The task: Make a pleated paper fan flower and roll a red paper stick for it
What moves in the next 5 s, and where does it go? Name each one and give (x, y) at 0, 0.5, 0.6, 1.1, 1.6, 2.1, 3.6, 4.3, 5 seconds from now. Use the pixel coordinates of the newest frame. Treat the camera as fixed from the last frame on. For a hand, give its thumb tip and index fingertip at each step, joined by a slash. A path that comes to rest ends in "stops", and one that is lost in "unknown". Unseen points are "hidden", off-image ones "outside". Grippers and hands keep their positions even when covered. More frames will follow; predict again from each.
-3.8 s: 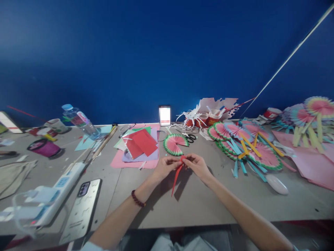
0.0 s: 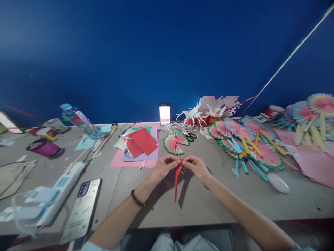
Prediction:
red paper strip: (177, 178) (176, 180) (176, 180) (178, 175) (179, 174) stops
left hand: (182, 161)/(179, 162) (181, 161)/(177, 163) (182, 162)/(177, 164) (185, 162)/(181, 165) (184, 164)/(184, 167) (186, 165)/(183, 168) (186, 166)/(183, 170) stops
right hand: (182, 162)/(183, 164) (181, 162)/(183, 164) (181, 163)/(183, 165) (184, 159)/(186, 162) (185, 156)/(188, 161) (185, 156)/(187, 160) (183, 157)/(184, 162) (185, 156)/(187, 160) (186, 155)/(187, 159)

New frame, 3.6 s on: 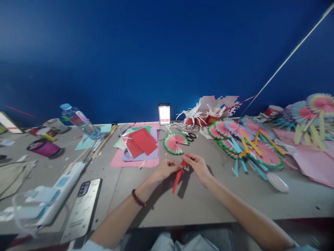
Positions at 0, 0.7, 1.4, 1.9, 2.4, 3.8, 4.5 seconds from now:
red paper strip: (179, 174) (180, 172) (180, 172) (182, 167) (183, 165) (187, 162) (186, 156)
left hand: (185, 166)/(183, 170) (185, 167)/(184, 172) (185, 168)/(183, 171) (186, 167)/(182, 172) (186, 169)/(183, 171) (187, 166)/(182, 170) (181, 160)/(179, 161)
right hand: (183, 157)/(184, 162) (185, 155)/(187, 160) (186, 154)/(187, 159) (188, 152)/(190, 158) (189, 151)/(191, 157) (193, 148)/(195, 154) (195, 147)/(196, 152)

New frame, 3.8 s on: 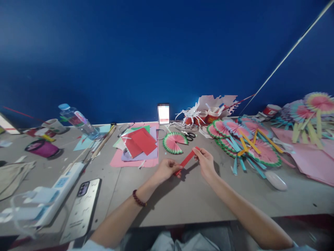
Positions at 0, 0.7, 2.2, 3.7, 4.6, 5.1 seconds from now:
red paper strip: (186, 161) (185, 155) (180, 155) (173, 175) (173, 176) (169, 175)
left hand: (186, 166)/(182, 170) (180, 160)/(178, 160) (172, 154)/(174, 152) (181, 168)/(183, 165) (182, 162)/(181, 165) (182, 162)/(179, 164)
right hand: (193, 147)/(195, 153) (194, 146)/(195, 151) (187, 155)/(185, 154) (184, 161)/(183, 161) (182, 160)/(182, 163) (181, 161)/(179, 162)

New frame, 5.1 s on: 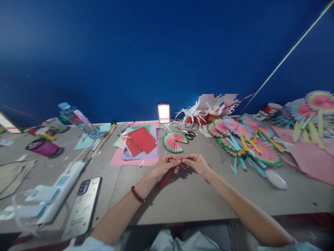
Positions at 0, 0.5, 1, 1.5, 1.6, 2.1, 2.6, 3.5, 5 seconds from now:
red paper strip: (169, 174) (169, 174) (168, 175) (168, 174) (168, 174) (173, 177) (173, 176) (174, 176) (175, 169)
left hand: (182, 161)/(179, 163) (182, 162)/(179, 164) (181, 158)/(178, 163) (181, 159)/(177, 163) (182, 160)/(178, 163) (183, 162)/(183, 166) stops

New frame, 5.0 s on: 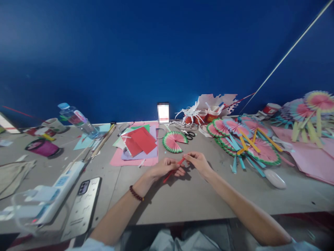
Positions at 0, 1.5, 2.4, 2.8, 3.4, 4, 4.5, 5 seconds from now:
red paper strip: (175, 169) (181, 160) (183, 157) (184, 154) (187, 167) (185, 171) stops
left hand: (183, 165)/(184, 168) (183, 162)/(183, 166) (180, 157)/(182, 165) (181, 159)/(179, 154) (176, 163)/(178, 162) (178, 157)/(176, 155) (181, 157)/(178, 162) (179, 157)/(178, 161)
right hand: (182, 154)/(184, 159) (182, 154)/(186, 160) (185, 151)/(187, 157) (188, 150)/(191, 154) (183, 159)/(181, 162) (178, 165)/(180, 166) stops

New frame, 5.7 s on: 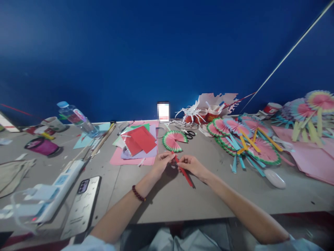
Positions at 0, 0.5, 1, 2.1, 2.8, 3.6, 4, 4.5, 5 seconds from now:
red paper strip: (183, 170) (183, 171) (182, 174) (184, 169) (183, 171) (182, 172) (178, 168) (180, 167) (173, 159)
left hand: (177, 154)/(177, 158) (177, 153)/(175, 157) (179, 155)/(176, 162) (178, 157)/(177, 156) (177, 155)/(175, 160) (177, 153)/(174, 161) (172, 149)/(170, 156) (171, 150)/(172, 153) (164, 145)/(163, 148)
right hand: (176, 163)/(180, 165) (176, 163)/(180, 164) (177, 161)/(178, 166) (178, 158)/(177, 163) (176, 161)/(177, 165) (176, 162)/(176, 165) (174, 166)/(173, 167) (175, 164)/(175, 166) (173, 166)/(176, 169)

